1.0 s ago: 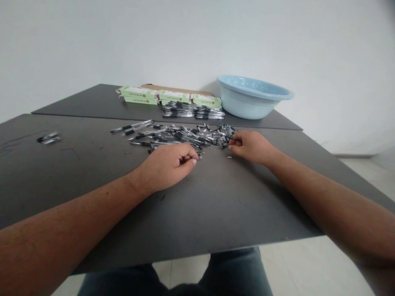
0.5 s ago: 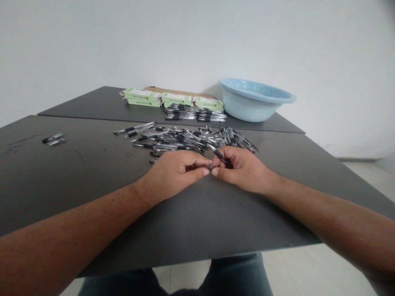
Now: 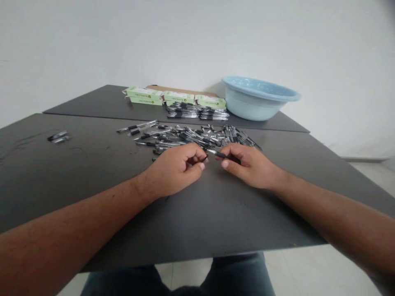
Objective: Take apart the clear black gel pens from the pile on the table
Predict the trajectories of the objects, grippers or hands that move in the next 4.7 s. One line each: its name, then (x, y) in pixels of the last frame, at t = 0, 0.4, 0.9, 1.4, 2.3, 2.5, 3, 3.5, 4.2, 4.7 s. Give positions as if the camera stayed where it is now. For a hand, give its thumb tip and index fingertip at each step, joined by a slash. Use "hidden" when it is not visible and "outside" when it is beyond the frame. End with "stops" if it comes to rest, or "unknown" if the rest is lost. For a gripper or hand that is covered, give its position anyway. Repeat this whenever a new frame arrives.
clear black gel pen: (222, 155) (221, 154) (218, 161) (216, 162) (219, 169) (219, 169) (218, 170) (215, 168) (206, 163) (206, 163)
left hand: (202, 166)/(203, 166) (198, 158)/(201, 156) (203, 163)/(209, 160) (204, 165)/(201, 168) (205, 176)/(199, 184) (205, 176)/(199, 184) (204, 176)/(198, 183) (203, 173)/(207, 170) (201, 165)/(204, 161) (201, 166)/(205, 163)
right hand: (222, 164)/(221, 163) (231, 157)/(223, 158) (226, 164)/(218, 163) (227, 167)/(218, 165) (230, 170)/(223, 173) (230, 170)/(223, 172) (229, 171)/(223, 173) (227, 171)/(220, 171) (227, 167)/(222, 165) (227, 167)/(223, 164)

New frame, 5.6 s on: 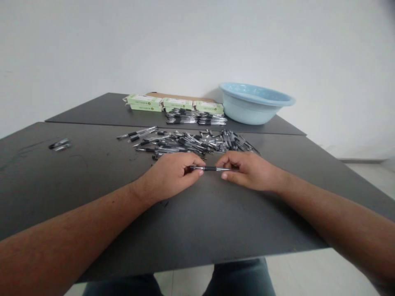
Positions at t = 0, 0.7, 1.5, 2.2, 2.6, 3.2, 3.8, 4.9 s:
clear black gel pen: (207, 169) (215, 160) (181, 113) hidden hidden hidden hidden hidden
clear black gel pen: hidden hidden hidden hidden hidden (250, 141) (250, 142) (281, 126)
right hand: (222, 175)/(220, 172) (227, 165)/(224, 166) (190, 118)/(187, 115) (204, 115)/(202, 115) (246, 133)/(242, 131) (249, 143)/(247, 141) (249, 144)/(248, 144) (274, 134)/(275, 137)

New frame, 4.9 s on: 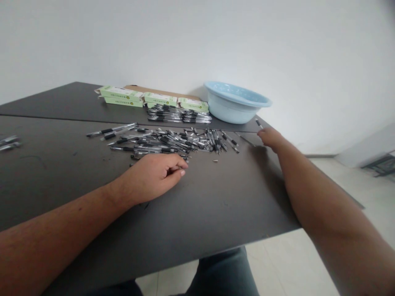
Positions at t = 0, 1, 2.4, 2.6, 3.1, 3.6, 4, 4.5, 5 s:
clear black gel pen: (260, 126) (239, 126) (209, 147) (209, 147) (206, 149) (203, 151) (198, 156) (197, 157) (194, 158)
left hand: (181, 172)/(186, 168) (183, 168)/(187, 163) (167, 148)/(176, 148) (169, 150)/(177, 147) (170, 153)/(176, 150) (170, 154)/(177, 152) (171, 161)/(186, 149) (172, 167)/(181, 140) (173, 163)/(174, 163)
right hand: (254, 134)/(255, 136) (230, 136)/(232, 139) (213, 146)/(208, 149) (216, 146)/(210, 147) (215, 148)/(208, 148) (215, 149)/(208, 149) (208, 157)/(200, 157) (205, 160)/(198, 159) (206, 160)/(198, 159)

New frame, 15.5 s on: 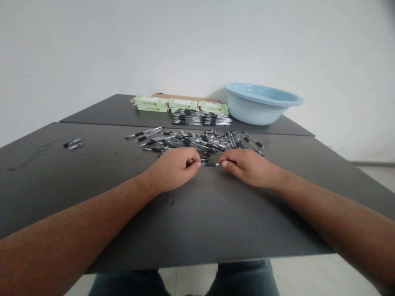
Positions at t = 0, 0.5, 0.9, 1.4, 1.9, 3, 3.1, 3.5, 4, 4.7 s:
clear black gel pen: (213, 164) (213, 164) (213, 164) (213, 165) (212, 165) (211, 165) (210, 165) (198, 150) (195, 151) (198, 157)
left hand: (196, 164)/(198, 166) (196, 164)/(198, 166) (196, 164)/(198, 166) (196, 164)/(198, 167) (196, 165)/(198, 167) (197, 165)/(198, 168) (197, 166)/(198, 168) (194, 151)/(196, 150) (191, 152)/(193, 151) (195, 158)/(197, 158)
right hand: (223, 166)/(220, 166) (224, 167)/(221, 166) (223, 166)/(221, 170) (222, 169)/(219, 164) (223, 167)/(220, 172) (221, 169)/(217, 168) (221, 169)/(220, 173) (234, 146)/(231, 150) (239, 156)/(239, 155) (233, 135)/(232, 135)

